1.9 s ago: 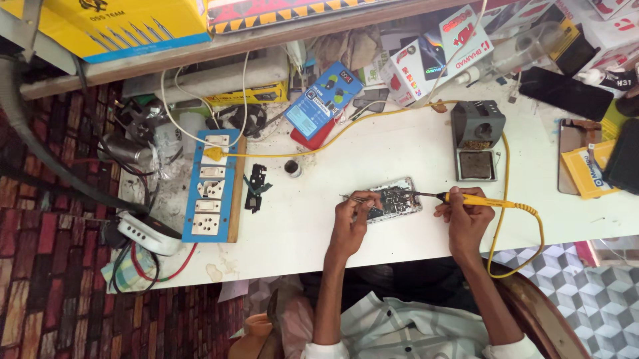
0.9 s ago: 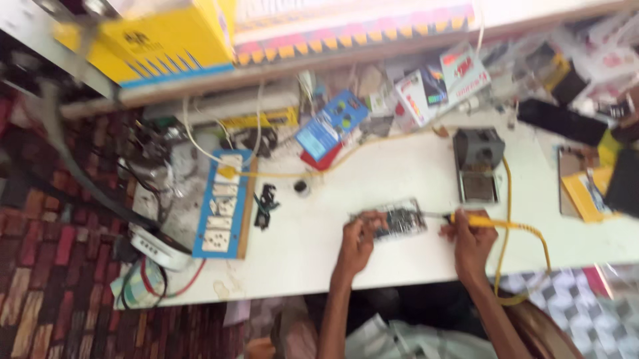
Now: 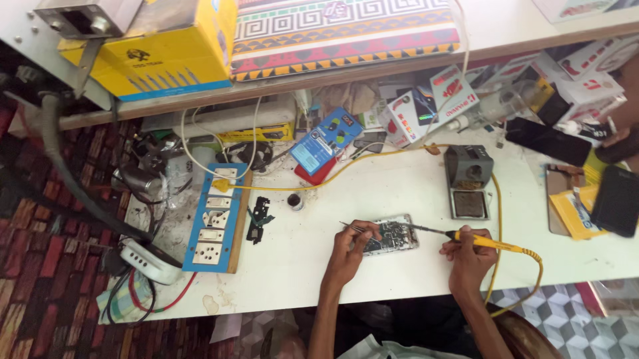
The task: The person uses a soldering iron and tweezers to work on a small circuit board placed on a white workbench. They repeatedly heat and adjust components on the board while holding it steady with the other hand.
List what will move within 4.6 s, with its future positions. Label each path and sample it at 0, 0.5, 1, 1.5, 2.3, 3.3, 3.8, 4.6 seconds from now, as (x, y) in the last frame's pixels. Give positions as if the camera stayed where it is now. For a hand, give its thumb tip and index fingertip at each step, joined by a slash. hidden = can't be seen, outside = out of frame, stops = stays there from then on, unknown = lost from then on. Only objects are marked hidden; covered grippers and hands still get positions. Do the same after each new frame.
right hand: (465, 227)/(462, 236) (458, 224)/(454, 226) (464, 225)/(457, 226) (458, 222)/(453, 229) (455, 221)/(455, 231) (456, 219)/(456, 231) (454, 218)/(454, 230) (451, 220)/(450, 230)

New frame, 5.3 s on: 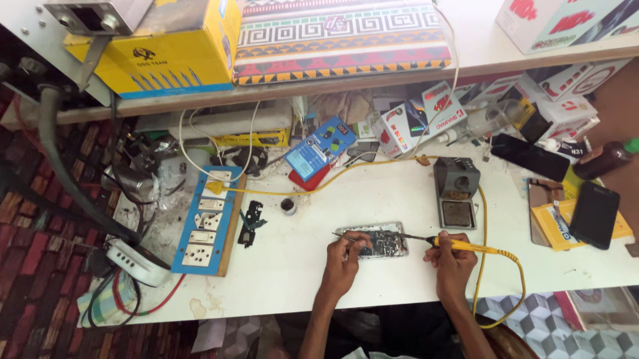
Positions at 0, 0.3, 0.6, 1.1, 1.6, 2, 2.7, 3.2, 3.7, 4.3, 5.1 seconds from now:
yellow soldering iron: (451, 243) (450, 244) (451, 244) (449, 243) (449, 244) (449, 243) (450, 245) (447, 243) (448, 246) (462, 259) (453, 256)
right hand: (443, 232)/(440, 242) (442, 234)/(440, 243) (445, 233)/(442, 243) (442, 232)/(440, 241) (441, 232)/(442, 243) (442, 233)/(440, 242) (442, 234)/(441, 244) (442, 232)/(440, 243) (441, 233)/(441, 244) (457, 246)/(456, 257) (448, 243)/(448, 254)

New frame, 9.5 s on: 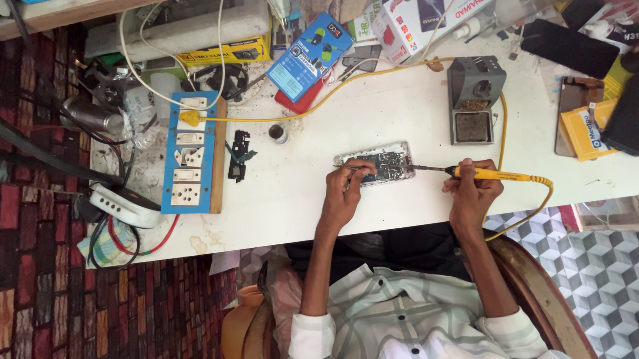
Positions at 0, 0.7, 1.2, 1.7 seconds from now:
yellow soldering iron: (472, 173) (471, 171) (474, 171) (484, 161)
right hand: (468, 160)/(464, 171) (467, 158)/(463, 170) (468, 159)/(466, 171) (477, 151)/(474, 153)

